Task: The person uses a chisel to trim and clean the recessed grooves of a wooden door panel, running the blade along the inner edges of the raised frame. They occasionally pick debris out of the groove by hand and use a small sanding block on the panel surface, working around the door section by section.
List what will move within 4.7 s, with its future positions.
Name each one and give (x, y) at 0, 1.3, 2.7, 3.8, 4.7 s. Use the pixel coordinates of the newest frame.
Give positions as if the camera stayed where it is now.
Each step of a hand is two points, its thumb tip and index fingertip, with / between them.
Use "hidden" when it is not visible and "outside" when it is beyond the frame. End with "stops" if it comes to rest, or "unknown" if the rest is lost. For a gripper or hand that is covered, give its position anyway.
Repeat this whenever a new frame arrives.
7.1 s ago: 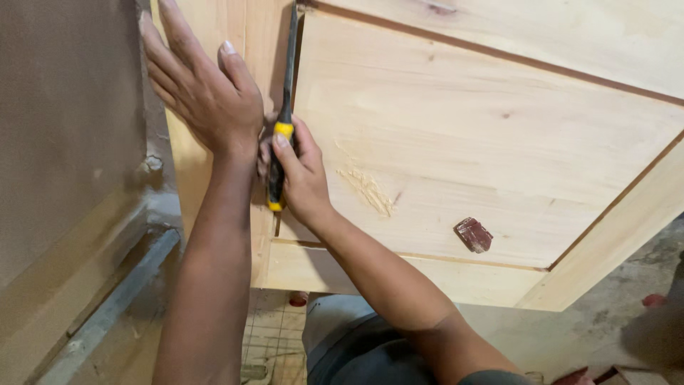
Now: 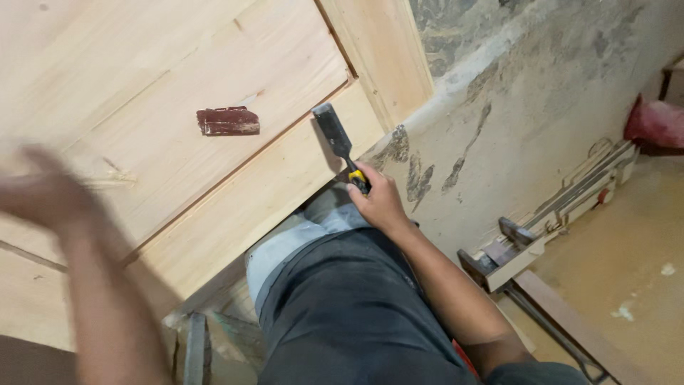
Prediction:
chisel with yellow and black handle: (346, 158) (332, 23) outside outside outside
left hand: (80, 158)/(0, 149) (176, 21)/outside outside outside (191, 2)/outside
right hand: (351, 186)/(355, 164) (343, 62)/(343, 22) outside stops

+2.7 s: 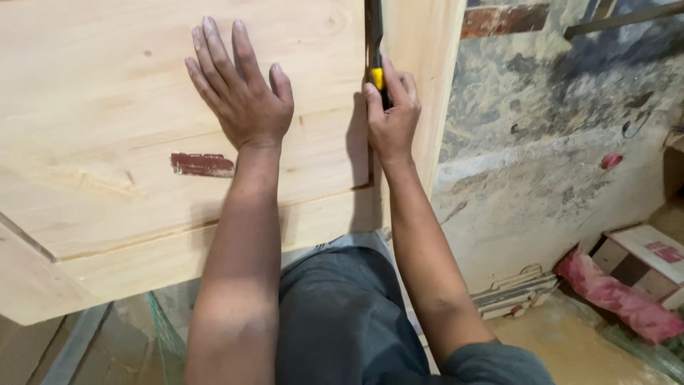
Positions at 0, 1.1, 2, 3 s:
chisel with yellow and black handle: (375, 59) (375, 70) (375, 64) (381, 76)
right hand: (372, 95)/(385, 64) (371, 94)/(385, 64) (370, 93)/(384, 63) (380, 109)/(388, 79)

